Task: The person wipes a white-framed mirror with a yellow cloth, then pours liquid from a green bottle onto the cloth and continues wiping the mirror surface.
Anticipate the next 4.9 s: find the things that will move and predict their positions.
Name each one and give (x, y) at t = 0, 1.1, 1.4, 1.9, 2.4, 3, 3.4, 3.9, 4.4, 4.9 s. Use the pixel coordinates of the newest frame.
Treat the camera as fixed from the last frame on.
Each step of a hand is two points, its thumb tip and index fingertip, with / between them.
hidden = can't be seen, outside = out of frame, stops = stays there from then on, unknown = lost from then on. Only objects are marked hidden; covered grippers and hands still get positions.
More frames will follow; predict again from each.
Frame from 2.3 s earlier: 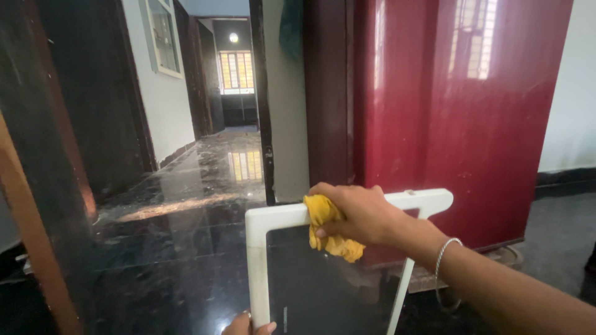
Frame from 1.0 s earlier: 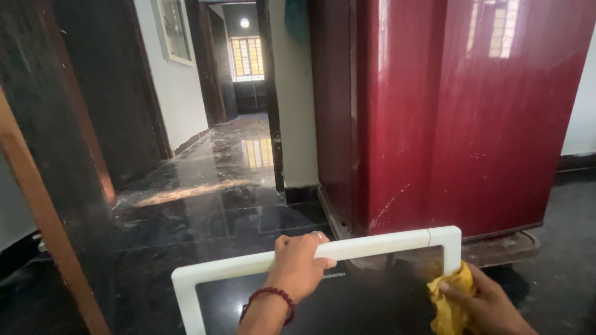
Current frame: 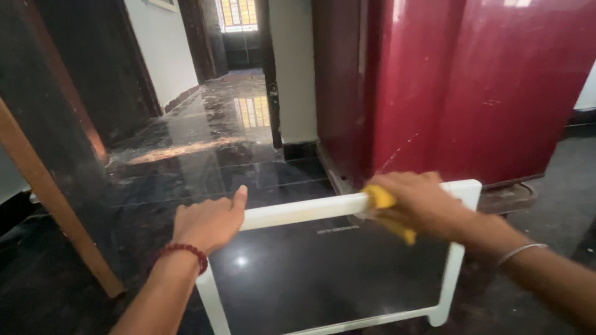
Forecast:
yellow cloth: (386, 210) (372, 206) (249, 219) (269, 233) (363, 221) (223, 239) (330, 220) (228, 244) (339, 221) (302, 232)
left hand: (239, 191)/(233, 223) (238, 189)/(244, 220) (237, 180)/(249, 187) (272, 220)/(255, 216) (364, 227)/(365, 193) (221, 240)/(218, 211) (340, 217)/(329, 192) (232, 239)/(220, 214) (335, 196)/(329, 202) (299, 234)/(281, 214)
right hand: (372, 219)/(369, 194) (365, 213)/(358, 188) (249, 236)/(247, 205) (353, 220)/(356, 210) (374, 224)/(373, 207) (370, 220)/(376, 202) (372, 221)/(382, 205) (372, 224)/(381, 207) (377, 228)/(384, 209) (375, 230)/(386, 212)

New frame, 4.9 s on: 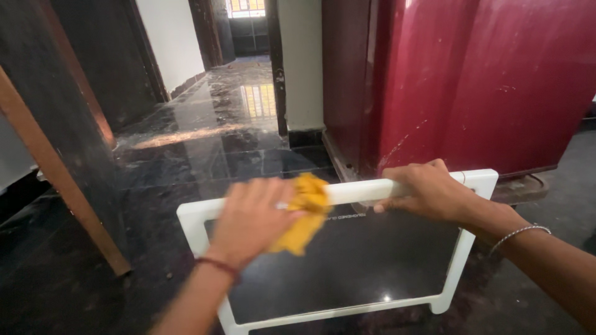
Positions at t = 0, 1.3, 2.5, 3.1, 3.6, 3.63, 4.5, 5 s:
yellow cloth: (303, 212) (316, 224) (264, 235) (355, 213) (362, 280) (370, 278) (257, 298) (369, 259)
left hand: (300, 214)/(282, 194) (300, 148)/(294, 129) (266, 158)/(266, 171) (291, 189)/(282, 211) (284, 185)/(287, 202) (284, 185)/(287, 202) (286, 192)/(289, 209) (280, 187)/(285, 202)
right hand: (377, 214)/(388, 197) (302, 214)/(307, 163) (261, 229)/(273, 201) (366, 235)/(334, 198) (392, 306)/(365, 291) (397, 297)/(368, 284) (271, 320)/(249, 310) (399, 271)/(393, 264)

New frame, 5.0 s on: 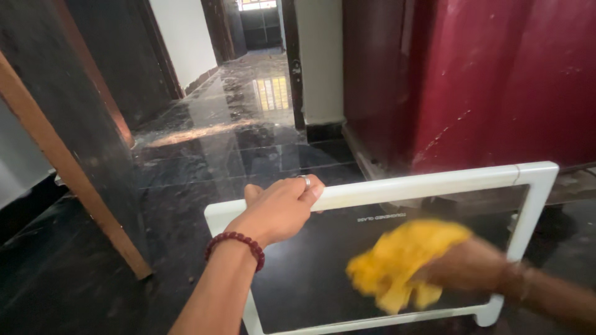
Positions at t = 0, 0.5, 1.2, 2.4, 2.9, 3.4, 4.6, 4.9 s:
white-framed glass panel: (372, 261) (374, 256) (372, 260) (377, 263) (378, 263) (378, 259) (388, 269) (387, 268)
yellow cloth: (405, 262) (494, 166) (505, 182) (515, 195) (324, 227) (373, 211) (503, 178) (490, 133)
left hand: (313, 186)/(318, 202) (314, 185)/(320, 199) (314, 187)/(321, 197) (320, 190)/(323, 201) (312, 154)/(315, 148) (316, 162)/(312, 168) (344, 231)/(323, 204) (343, 230)/(323, 203)
right hand: (441, 277)/(433, 268) (498, 178)/(506, 151) (485, 199)/(504, 188) (526, 204)/(503, 173) (331, 235)/(316, 196) (382, 214)/(368, 188) (490, 155)/(475, 152) (491, 54)/(448, 75)

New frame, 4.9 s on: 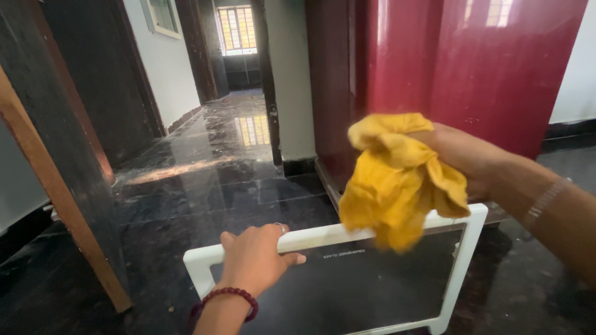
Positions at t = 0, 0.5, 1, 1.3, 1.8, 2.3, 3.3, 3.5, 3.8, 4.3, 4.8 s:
yellow cloth: (399, 181) (371, 233) (372, 244) (438, 234) (311, 256) (249, 276) (434, 232) (429, 221) (368, 227) (350, 244) (263, 257)
left hand: (302, 260)/(287, 238) (301, 260)/(288, 244) (299, 256)/(282, 232) (269, 232)/(252, 240) (247, 206)/(260, 216) (228, 202)/(226, 196) (262, 232)/(237, 197) (272, 232)/(268, 217) (344, 253)/(325, 176) (346, 222)/(338, 212) (276, 240)/(253, 237)
right hand: (390, 130)/(370, 140) (371, 193)/(362, 179) (367, 239)/(363, 216) (425, 225)/(426, 213) (292, 246)/(300, 243) (223, 255)/(233, 249) (420, 218)/(420, 215) (412, 200)/(415, 209) (312, 218)/(317, 213) (373, 235)/(371, 218) (373, 248)/(385, 230)

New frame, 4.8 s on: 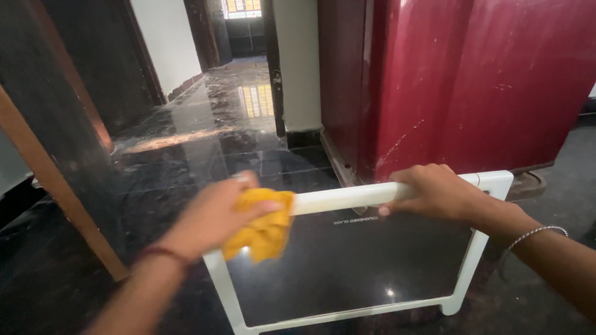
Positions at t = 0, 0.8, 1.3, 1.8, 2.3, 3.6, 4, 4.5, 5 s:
white-framed glass panel: (348, 259) (345, 257) (345, 262) (350, 276) (365, 258) (341, 185) (346, 189) (338, 183) (337, 202)
yellow cloth: (261, 225) (210, 226) (194, 245) (203, 261) (212, 211) (337, 141) (277, 121) (346, 119) (326, 136)
left hand: (275, 207)/(251, 203) (188, 215)/(209, 208) (184, 242)/(201, 231) (238, 301)/(208, 252) (200, 189)/(218, 196) (347, 125)/(379, 102) (259, 115)/(271, 94) (376, 119)/(379, 83) (332, 79)/(316, 88)
right hand: (380, 218)/(394, 199) (380, 214)/(389, 195) (380, 220)/(389, 200) (401, 242)/(393, 225) (436, 281)/(420, 260) (383, 134)/(397, 88) (374, 129)/(389, 127) (385, 134)/(387, 123) (356, 136)/(361, 83)

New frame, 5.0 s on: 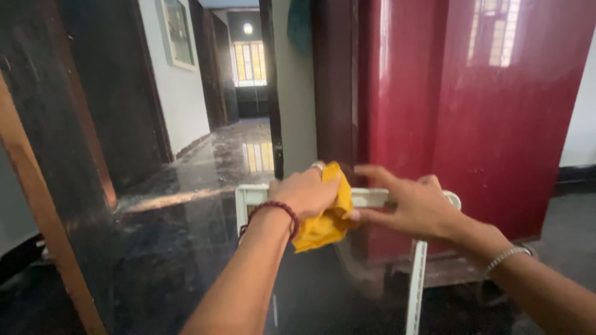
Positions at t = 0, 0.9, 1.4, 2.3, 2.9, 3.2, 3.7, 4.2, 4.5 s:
white-framed glass panel: (335, 279) (330, 290) (334, 292) (332, 295) (331, 298) (335, 304) (331, 285) stops
yellow cloth: (326, 216) (380, 231) (406, 203) (345, 216) (353, 220) (338, 241) (341, 332) (298, 320) (298, 314)
left hand: (331, 170)/(318, 173) (338, 193)/(330, 198) (334, 193)/(329, 193) (323, 184)/(318, 187) (318, 189)/(307, 188) (328, 185)/(325, 186) (321, 186)/(321, 186) (323, 189)/(322, 189) (321, 191)/(321, 192)
right hand: (352, 221)/(355, 173) (390, 246)/(386, 207) (427, 205)/(418, 185) (359, 234)/(351, 195) (362, 236)/(352, 191) (362, 238)/(338, 206) (359, 334)/(337, 326) outside/(288, 321) (316, 333)/(296, 319)

